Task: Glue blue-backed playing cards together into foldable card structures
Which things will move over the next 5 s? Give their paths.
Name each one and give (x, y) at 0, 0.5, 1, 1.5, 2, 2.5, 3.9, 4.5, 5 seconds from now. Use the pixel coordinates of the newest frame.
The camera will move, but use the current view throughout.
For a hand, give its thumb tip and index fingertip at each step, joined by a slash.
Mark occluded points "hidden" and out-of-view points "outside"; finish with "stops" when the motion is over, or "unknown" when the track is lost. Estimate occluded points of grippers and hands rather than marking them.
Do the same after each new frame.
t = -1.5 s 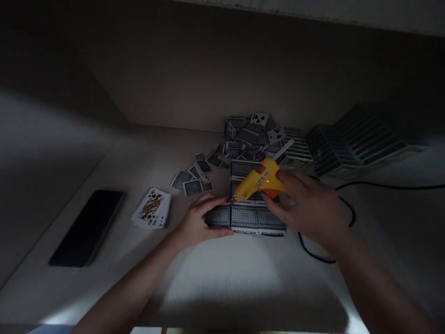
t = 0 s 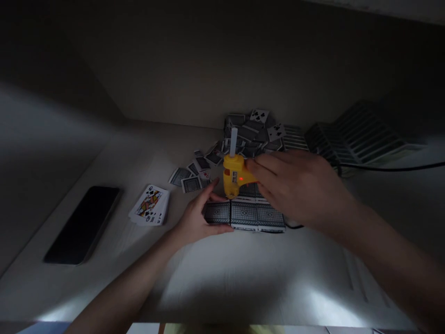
yellow hot glue gun: (236, 174) (238, 175) (237, 176) (237, 179) (238, 182) (240, 184) (245, 195) (245, 197) (280, 181)
left hand: (230, 232)/(216, 181) (230, 231)/(216, 180) (230, 231)/(216, 180) (231, 231)/(217, 179) (231, 229)/(216, 178) (231, 230)/(217, 179) (231, 235)/(222, 185) stops
right hand: (259, 177)/(251, 173) (261, 178)/(254, 174) (259, 180)/(254, 179) (261, 183)/(255, 182) (264, 185)/(257, 186) (266, 187)/(259, 187) (272, 200)/(260, 190) (274, 203)/(261, 199) (286, 197)/(291, 181)

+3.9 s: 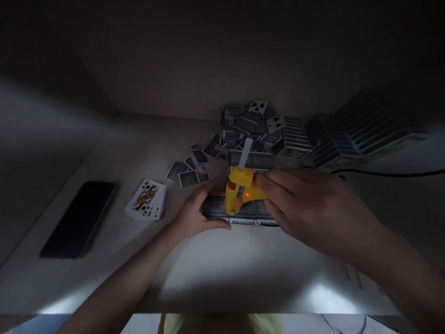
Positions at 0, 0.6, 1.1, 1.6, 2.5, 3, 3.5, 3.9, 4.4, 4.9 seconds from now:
yellow hot glue gun: (241, 188) (242, 191) (279, 174) (292, 163) (339, 159) (329, 184) (325, 184) (322, 185) stops
flat panel of glued blue-backed cards: (255, 207) (255, 207) (255, 207) (255, 207) (255, 207) (255, 207) (255, 207) (254, 183) stops
left hand: (229, 229)/(219, 179) (228, 232)/(219, 179) (228, 232)/(221, 181) (229, 232)/(222, 180) (230, 229)/(220, 180) (230, 228)/(222, 182) (227, 224)/(225, 189) (228, 225)/(230, 199) (228, 224)/(234, 204) (234, 227)/(235, 204)
right hand: (269, 194)/(257, 183) (272, 197)/(259, 193) (284, 190)/(289, 174) (297, 181)/(293, 186) (325, 171)/(328, 167) (324, 188)/(320, 183) unknown

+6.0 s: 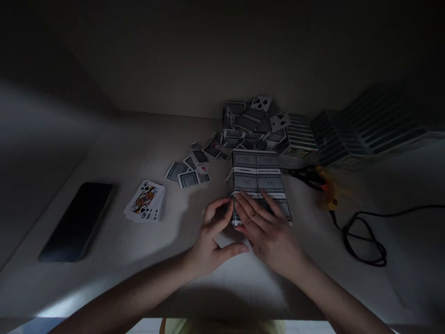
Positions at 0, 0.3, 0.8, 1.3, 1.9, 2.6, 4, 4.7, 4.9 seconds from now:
left hand: (246, 252)/(236, 202) (255, 269)/(235, 202) (260, 271)/(237, 203) (259, 267)/(239, 203) (250, 250)/(238, 201) (237, 232)/(232, 194) (236, 223)/(238, 209) (239, 224)/(239, 211) (236, 224)/(235, 218)
right hand: (240, 226)/(233, 205) (239, 229)/(233, 205) (239, 227)/(233, 204) (240, 227)/(232, 204) (238, 225)/(232, 202) (247, 226)/(247, 202) (259, 210)/(255, 197) (258, 212)/(253, 197) (251, 221)/(244, 204)

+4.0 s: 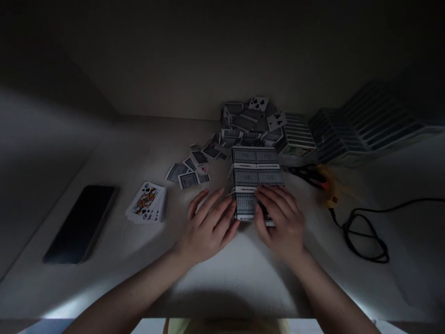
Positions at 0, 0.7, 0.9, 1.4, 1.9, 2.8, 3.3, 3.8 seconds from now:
left hand: (236, 221)/(237, 207) (239, 223)/(238, 210) (236, 222)/(235, 217) (243, 226)/(232, 221) (242, 222)/(237, 221) (233, 174)/(227, 180) (230, 166)/(224, 167) (237, 192)/(235, 195)
right hand: (258, 209)/(254, 196) (257, 210)/(252, 195) (251, 219)/(243, 203) (245, 221)/(238, 203) (245, 222)/(240, 204) (239, 229)/(230, 224) stops

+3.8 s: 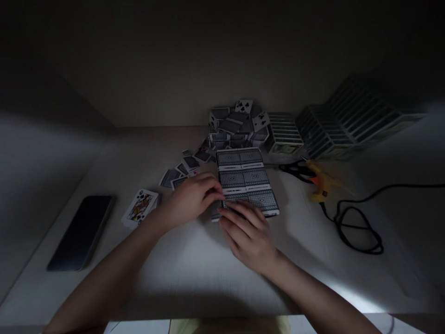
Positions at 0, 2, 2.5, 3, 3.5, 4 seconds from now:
yellow hot glue gun: (320, 181) (320, 181) (326, 177) (332, 173) (326, 165) (289, 175)
left hand: (222, 193)/(221, 196) (232, 99)/(233, 102) (206, 176)/(208, 177) (211, 200)/(216, 197) (226, 226)/(224, 210) (225, 222)/(225, 207)
right hand: (224, 228)/(218, 224) (292, 185)/(294, 174) unknown

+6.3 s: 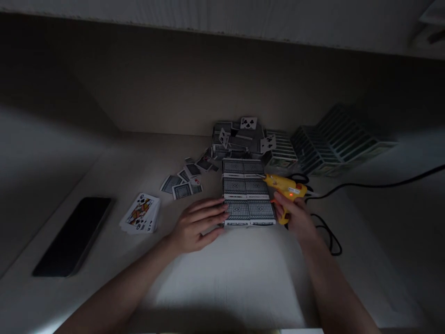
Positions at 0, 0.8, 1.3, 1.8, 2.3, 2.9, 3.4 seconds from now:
yellow hot glue gun: (287, 189) (296, 196) (297, 198) (297, 202) (297, 202) (286, 204) (256, 197)
left hand: (222, 231)/(232, 218) (217, 224)/(227, 217) (216, 222)/(226, 215) (224, 227)/(224, 203) (224, 226)/(222, 201) (225, 225)/(221, 198) (224, 226)/(215, 192)
right hand: (275, 194)/(284, 213) (295, 199)/(288, 213) (292, 202)/(286, 216) (290, 206)/(277, 208) (288, 207)/(278, 211) (271, 211)/(266, 215) (246, 210)/(238, 202)

